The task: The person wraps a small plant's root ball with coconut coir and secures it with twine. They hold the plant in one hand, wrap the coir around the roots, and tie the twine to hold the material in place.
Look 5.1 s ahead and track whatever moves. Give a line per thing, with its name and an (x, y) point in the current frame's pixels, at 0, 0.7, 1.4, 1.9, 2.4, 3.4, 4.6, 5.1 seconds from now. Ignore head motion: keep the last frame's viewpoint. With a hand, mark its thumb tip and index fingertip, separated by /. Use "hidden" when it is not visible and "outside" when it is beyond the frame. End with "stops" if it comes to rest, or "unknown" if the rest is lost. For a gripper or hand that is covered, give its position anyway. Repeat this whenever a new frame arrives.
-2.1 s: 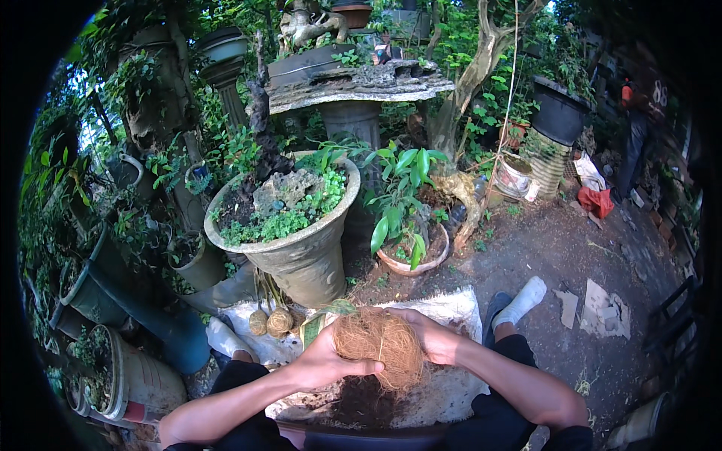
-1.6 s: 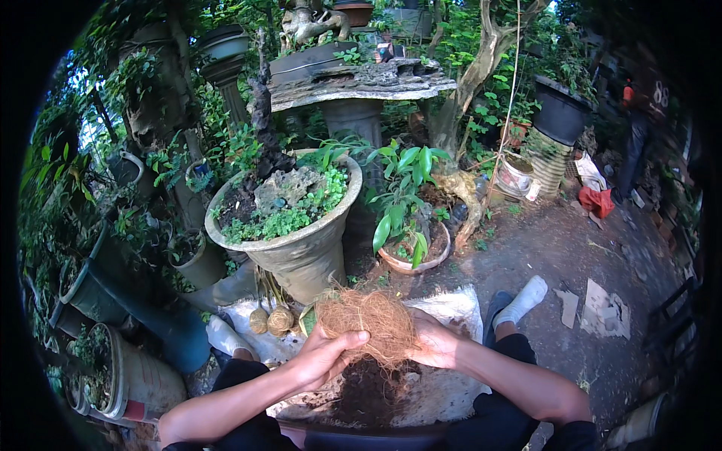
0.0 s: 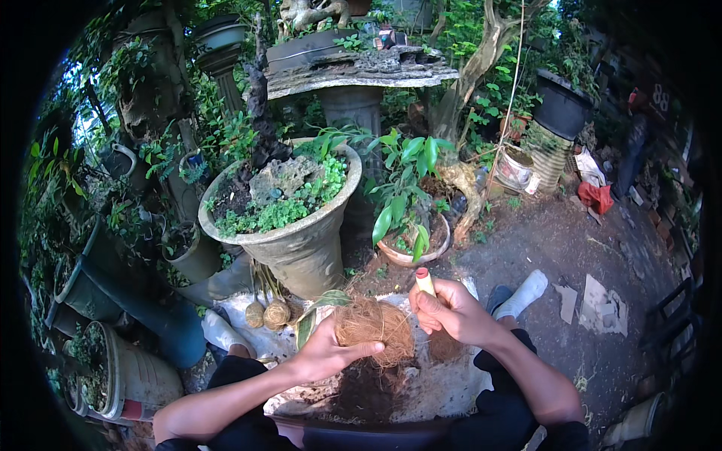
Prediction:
small plant with coir-wrapped root ball: (370, 328) (380, 340) (363, 318) (327, 284) (322, 282) (353, 314) (363, 327) (367, 326)
yellow twine spool with red core: (425, 283) (393, 296) (387, 316) (384, 329) (383, 334) (382, 347) (406, 304) (406, 304)
left hand: (382, 346)/(374, 317) (391, 363)/(388, 313) (368, 331)/(363, 301) (316, 280)/(334, 272) (314, 277)/(329, 271) (371, 327)/(370, 305) (381, 334)/(378, 315) (379, 340)/(371, 303)
right hand: (413, 295)/(412, 312) (390, 308)/(374, 308) (372, 336)/(367, 322) (366, 333)/(367, 320) (360, 360)/(347, 354) (361, 356)/(360, 343) (378, 308)/(379, 305) (393, 292)/(392, 306)

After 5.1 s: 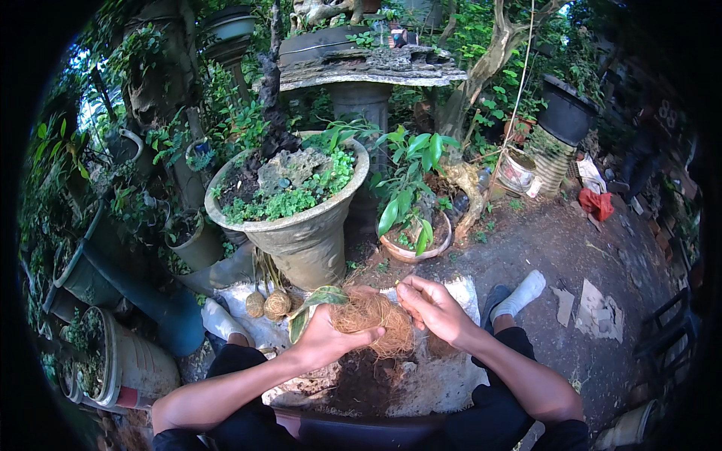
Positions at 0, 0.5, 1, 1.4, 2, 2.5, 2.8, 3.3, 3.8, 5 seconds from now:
small plant with coir-wrapped root ball: (370, 320) (374, 327) (372, 331) (331, 279) (342, 296) (339, 287) (347, 294) (355, 315) stops
yellow twine spool with red core: (409, 300) (408, 301) (408, 302) (401, 336) (366, 365) (384, 348) (392, 339) (401, 303) (415, 282) hidden
left hand: (382, 334)/(374, 298) (386, 347)/(381, 300) (381, 340)/(376, 298) (312, 263)/(334, 263) (326, 277)/(349, 279) (359, 295)/(346, 274) (370, 309)/(354, 274) (366, 330)/(364, 312) (369, 332)/(366, 294) (369, 337)/(364, 301)
right hand: (398, 287)/(395, 301) (389, 298)/(386, 300) (382, 307)/(373, 313) (380, 324)/(371, 305) (361, 355)/(354, 339) (370, 346)/(366, 320) (378, 337)/(373, 324) (382, 313)/(386, 322) (399, 285)/(396, 290) (369, 325)/(350, 314)

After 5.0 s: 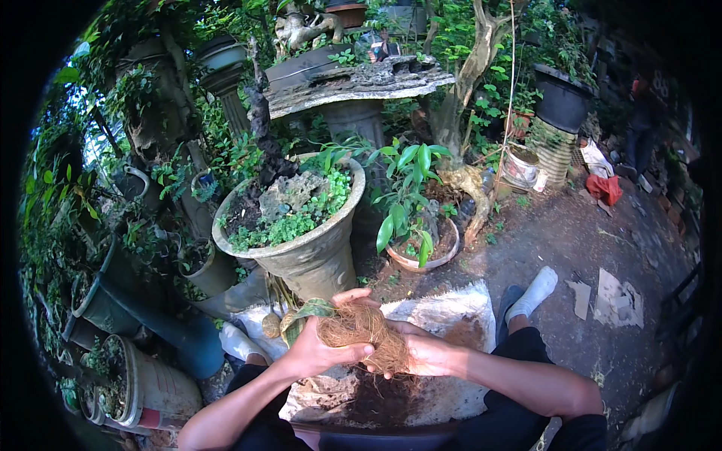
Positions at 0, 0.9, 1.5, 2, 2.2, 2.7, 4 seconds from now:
small plant with coir-wrapped root ball: (362, 333) (368, 304) (355, 330) (359, 327) (356, 336) (361, 339) (355, 334)
yellow twine spool with red core: hidden hidden (382, 336) (370, 352) (370, 357) (374, 346) (369, 350)
left hand: (373, 351)/(366, 317) (332, 299)/(325, 288) (344, 299)/(356, 298) (346, 299)/(362, 302) (338, 299)/(364, 306) (343, 298)/(366, 305) (332, 296)/(347, 295)
right hand: (375, 339)/(357, 329) (388, 309)/(376, 297) (370, 343)/(371, 334) (359, 362)/(356, 348) (359, 368)/(353, 357) (361, 361)/(360, 346) (357, 365)/(359, 343)

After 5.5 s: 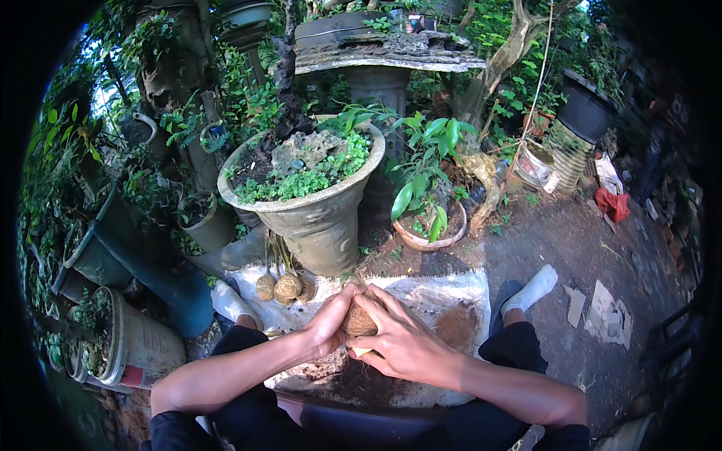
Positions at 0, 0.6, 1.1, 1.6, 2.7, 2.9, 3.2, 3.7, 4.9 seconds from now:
small plant with coir-wrapped root ball: (360, 317) (367, 312) (369, 297) (370, 294) (401, 334) (398, 331) (403, 340) (396, 324) (354, 258)
yellow twine spool with red core: (362, 351) (369, 337) (376, 334) (376, 341) (422, 281) (423, 277) (414, 281) (410, 278) (395, 307)
left hand: (359, 284)/(374, 295) (364, 286)/(379, 296) (359, 279)/(379, 282) (359, 275)/(371, 280) (398, 323)/(393, 291) (392, 313)/(396, 295) (401, 324)/(397, 294) (397, 350)/(385, 282) (336, 246)/(357, 245)
right hand: (362, 356)/(356, 343) (367, 346)/(370, 332) (378, 343)/(373, 326) (375, 347)/(373, 335) (400, 286)/(396, 286) (401, 282)/(399, 283) (394, 286)/(394, 287) (393, 284)/(389, 283) (391, 313)/(389, 300)

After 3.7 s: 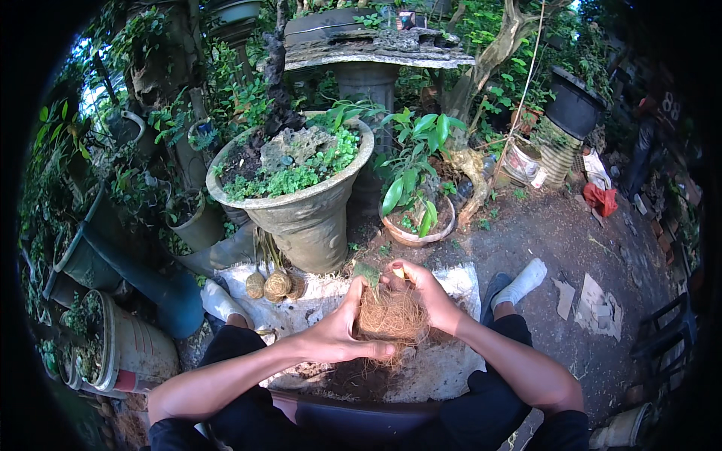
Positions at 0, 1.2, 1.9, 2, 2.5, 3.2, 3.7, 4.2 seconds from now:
small plant with coir-wrapped root ball: (389, 319) (345, 254) (334, 260) (335, 256) (356, 275) (375, 308) (395, 323) (386, 315)
yellow twine spool with red core: (402, 273) (386, 303) (352, 337) (352, 333) (402, 280) (436, 261) (418, 272) hidden
left hand: (391, 345)/(376, 277) (327, 242)/(347, 241) (340, 259)/(328, 249) (342, 258)/(328, 246) (361, 293)/(342, 256) (374, 334)/(371, 289) (386, 357)/(386, 286) (382, 337)/(374, 282)
right hand: (385, 279)/(380, 278) (382, 308)/(381, 295) (351, 345)/(354, 335) (351, 343)/(355, 333) (386, 287)/(382, 288) (415, 260)/(409, 260) (399, 275)/(397, 275) (384, 300)/(373, 281)

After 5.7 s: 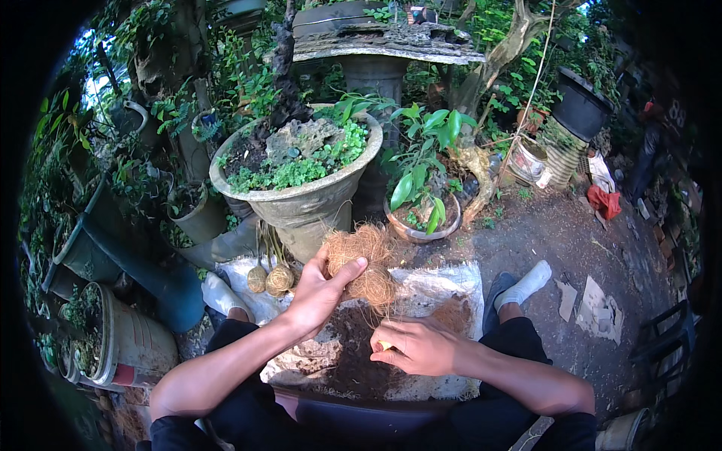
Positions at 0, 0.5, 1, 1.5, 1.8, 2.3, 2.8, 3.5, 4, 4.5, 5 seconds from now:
small plant with coir-wrapped root ball: (360, 265) (352, 254) (372, 282) (385, 307) (389, 314) (389, 316) (386, 314) (371, 282) (355, 276) (353, 267) (364, 268)
yellow twine spool with red core: (385, 345) (383, 349) (413, 294) (420, 263) (418, 259) (415, 257) (405, 264) (406, 274) (397, 291) (401, 282) (402, 291)
left hand: (361, 259)/(358, 245) (369, 269)/(349, 237) (377, 306)/(367, 262) (387, 328)/(391, 285) (392, 330)/(393, 286) (398, 329)/(392, 292) (391, 333)/(393, 284) (362, 267)/(376, 262) (348, 259)/(364, 258) (339, 246)/(359, 247) (344, 245)/(370, 250)
right hand: (374, 357)/(380, 346) (375, 369)/(385, 351) (400, 310)/(404, 298) (408, 274)/(399, 275) (405, 270)/(404, 283) (406, 267)/(406, 282) (403, 271)/(388, 269) (399, 279)/(390, 267) (399, 296)/(388, 281) (414, 290)/(393, 272) (418, 296)/(401, 284)

